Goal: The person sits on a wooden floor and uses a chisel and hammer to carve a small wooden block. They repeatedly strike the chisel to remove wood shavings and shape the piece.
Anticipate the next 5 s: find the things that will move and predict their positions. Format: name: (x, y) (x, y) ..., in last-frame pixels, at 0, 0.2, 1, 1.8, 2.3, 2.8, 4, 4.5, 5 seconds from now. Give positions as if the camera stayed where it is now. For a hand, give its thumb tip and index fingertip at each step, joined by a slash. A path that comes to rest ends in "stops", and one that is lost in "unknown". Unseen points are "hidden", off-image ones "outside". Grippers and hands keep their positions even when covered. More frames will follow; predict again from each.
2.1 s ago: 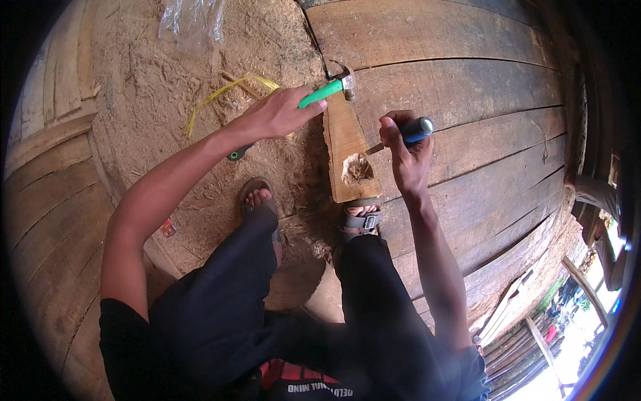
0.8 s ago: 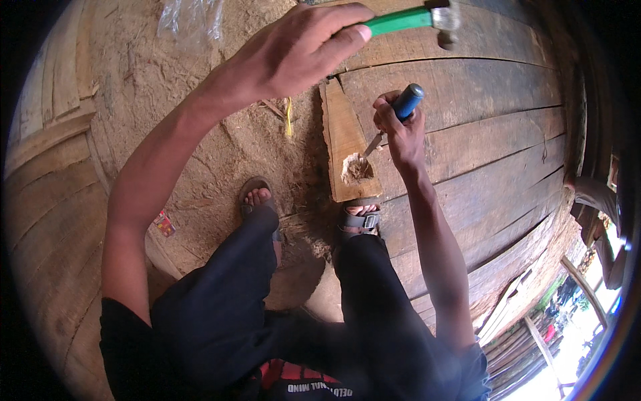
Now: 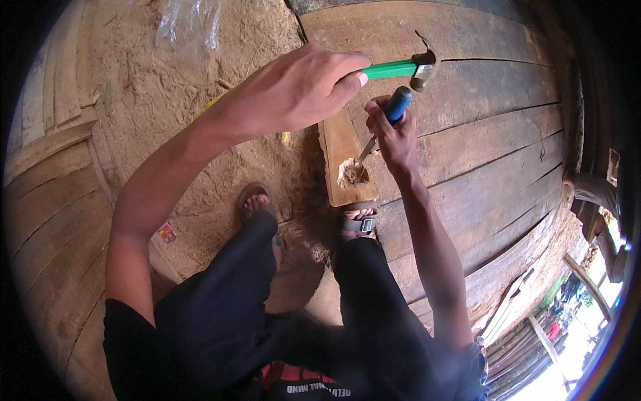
green-handled claw hammer: (377, 71) (383, 46) (376, 64) (383, 34) (383, 26) (381, 48) (357, 67) (355, 36) (348, 33)
left hand: (358, 91)/(361, 59) (372, 60)/(368, 47) (363, 72)/(352, 61) (369, 54)/(369, 37) (375, 33)/(381, 14) (366, 44)/(360, 45) (348, 61)/(355, 38) (346, 47)/(341, 25) (339, 47)/(334, 27)
right hand: (371, 105)/(371, 113) (372, 103)/(371, 111) (377, 101)/(375, 108) (379, 95)/(374, 99) (383, 94)/(378, 101) (378, 96)/(373, 103) (365, 111)/(363, 115) (369, 109)/(370, 112) (365, 110)/(364, 120)

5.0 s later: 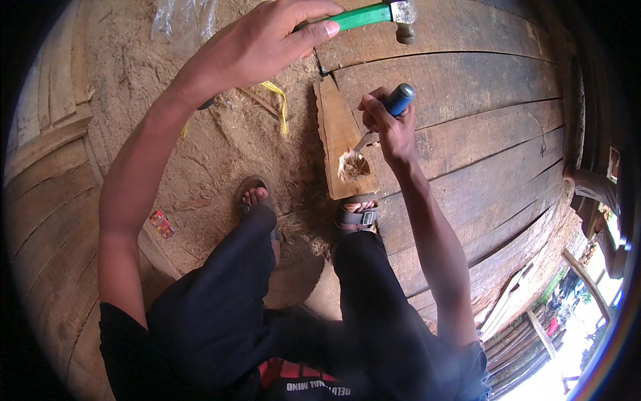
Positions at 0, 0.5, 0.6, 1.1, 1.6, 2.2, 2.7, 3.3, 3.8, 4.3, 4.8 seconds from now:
green-handled claw hammer: (349, 20) (352, 22) (352, 23) (356, 26) (339, 4) (320, 26) (307, 38) (310, 32) (314, 19) (312, 36) (319, 30)
blue-handled chisel: (385, 116) (384, 117) (384, 117) (387, 113) (374, 107) (366, 105) (362, 103) (362, 101) (361, 102) (367, 115) (370, 112)
left hand: (340, 33)/(333, 14) (345, 36)/(340, 13) (344, 37)/(340, 15) (344, 39)/(344, 18) (327, 21)/(322, 7) (306, 39)/(307, 19) (294, 50)/(295, 28) (303, 45)/(299, 25) (305, 32)/(303, 20) (303, 49)/(299, 33) (308, 42)/(306, 27)
right hand: (366, 100)/(365, 110) (366, 100)/(365, 111) (366, 100)/(365, 111) (368, 97)/(367, 107) (356, 86)/(356, 96) (346, 85)/(348, 96) (341, 79)/(343, 90) (342, 79)/(343, 88) (344, 77)/(344, 86) (352, 96)/(350, 101) (348, 97)/(352, 107)

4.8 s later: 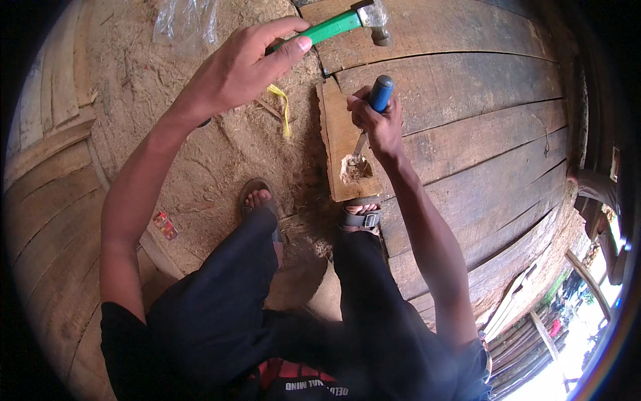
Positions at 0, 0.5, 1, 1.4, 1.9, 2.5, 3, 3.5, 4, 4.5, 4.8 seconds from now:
green-handled claw hammer: (319, 33) (311, 36) (306, 16) (313, 53) (294, 17) (300, 16) (310, 35) (315, 56) (309, 28) (321, 48) (328, 70)
left hand: (308, 45)/(307, 30) (310, 56)/(301, 40) (297, 48)/(292, 33) (303, 68)/(300, 48) (288, 39)/(284, 25) (299, 46)/(298, 25) (301, 52)/(298, 34) (307, 70)/(307, 48) (300, 48)/(295, 33) (310, 61)/(305, 41) (316, 76)/(315, 58)
right hand: (350, 99)/(355, 109) (365, 100)/(368, 109) (349, 94)/(354, 103) (343, 96)/(348, 103) (341, 92)/(346, 101) (342, 89)/(348, 102) (344, 87)/(349, 104) (342, 90)/(347, 106) (353, 93)/(356, 107) (367, 90)/(368, 107) (363, 95)/(366, 110)

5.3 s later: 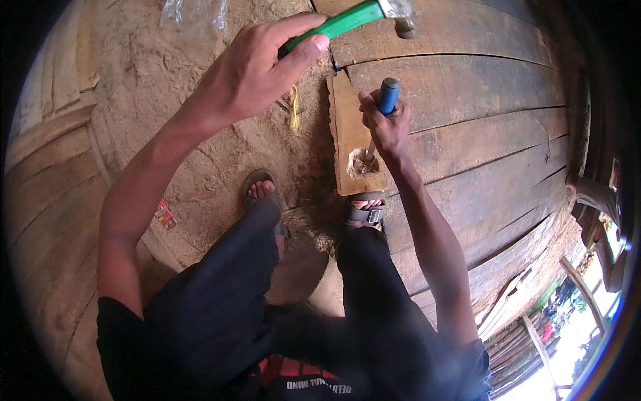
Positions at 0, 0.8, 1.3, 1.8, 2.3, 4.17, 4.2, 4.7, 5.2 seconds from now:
green-handled claw hammer: (337, 26) (327, 54) (328, 68) (317, 48) (322, 41) (313, 28) (320, 33) (339, 58) (352, 54)
left hand: (330, 55)/(327, 38) (318, 71)/(313, 55) (323, 75)/(318, 60) (311, 60)/(306, 45) (314, 54)/(310, 36) (303, 59)/(305, 39) (306, 60)/(309, 41) (322, 72)/(318, 49) (339, 59)/(336, 40)
right hand: (362, 95)/(367, 112) (363, 94)/(365, 108) (357, 94)/(360, 108) (351, 95)/(356, 107) (376, 86)/(375, 103) (356, 98)/(365, 114) (357, 97)/(365, 114) (360, 101)/(366, 116) (366, 94)/(372, 113)

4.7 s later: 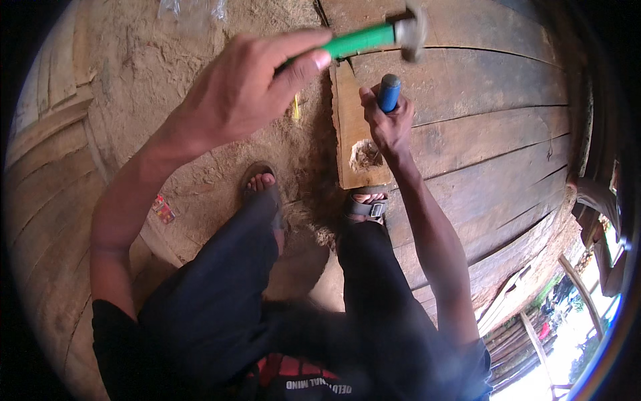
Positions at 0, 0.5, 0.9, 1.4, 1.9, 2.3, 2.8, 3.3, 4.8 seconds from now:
green-handled claw hammer: (343, 46) (356, 42) (340, 20) (353, 15) (339, 42) (333, 37) (331, 42) (347, 16) (332, 42)
left hand: (325, 60)/(319, 37) (343, 48)/(339, 28) (337, 47)/(334, 28) (340, 29)/(337, 13) (330, 50)/(326, 35) (324, 47)/(323, 31) (322, 51)/(321, 34) (335, 34)/(331, 20) (324, 55)/(325, 37)
right hand: (363, 92)/(368, 108) (368, 85)/(375, 104) (367, 86)/(371, 102) (364, 83)/(366, 96) (361, 86)/(364, 99) (360, 77)/(364, 90) (364, 73)/(365, 85) (359, 82)/(364, 96) (352, 88)/(356, 99)

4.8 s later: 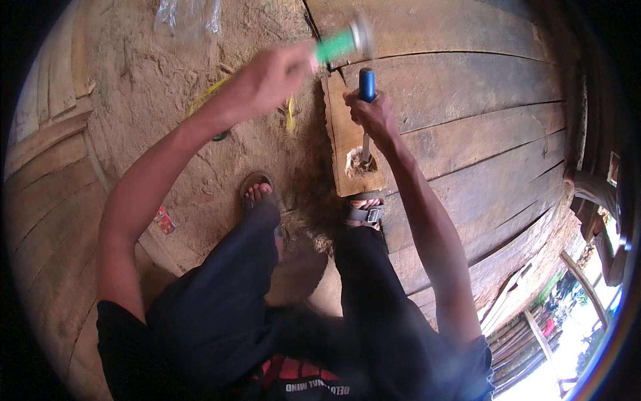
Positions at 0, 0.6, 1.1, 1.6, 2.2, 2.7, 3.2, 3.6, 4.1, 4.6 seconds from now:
green-handled claw hammer: (324, 51) (296, 42) (290, 64) (279, 72) (284, 55) (299, 61) (358, 33) (432, 53) (441, 89) (425, 63)
blue-handled chisel: (367, 115) (365, 118) (376, 116) (407, 197) (390, 117) (396, 125) (400, 127) (406, 132) (408, 132) (414, 138)
left hand: (317, 64)/(318, 46) (299, 54)/(295, 40) (296, 70)/(291, 59) (285, 77)/(281, 71) (285, 65)/(286, 48) (300, 70)/(300, 56) (346, 41)/(347, 24) (419, 64)/(418, 45) (430, 91)/(425, 73) (447, 82)/(405, 59)
right hand: (346, 95)/(351, 106) (342, 73)/(353, 77) (364, 71)/(361, 77) (436, 198)/(425, 199) (386, 66)/(376, 76) (401, 74)/(391, 89) (406, 83)/(401, 94) (413, 93)/(408, 100) (405, 103)/(404, 108) (414, 113)/(405, 108)

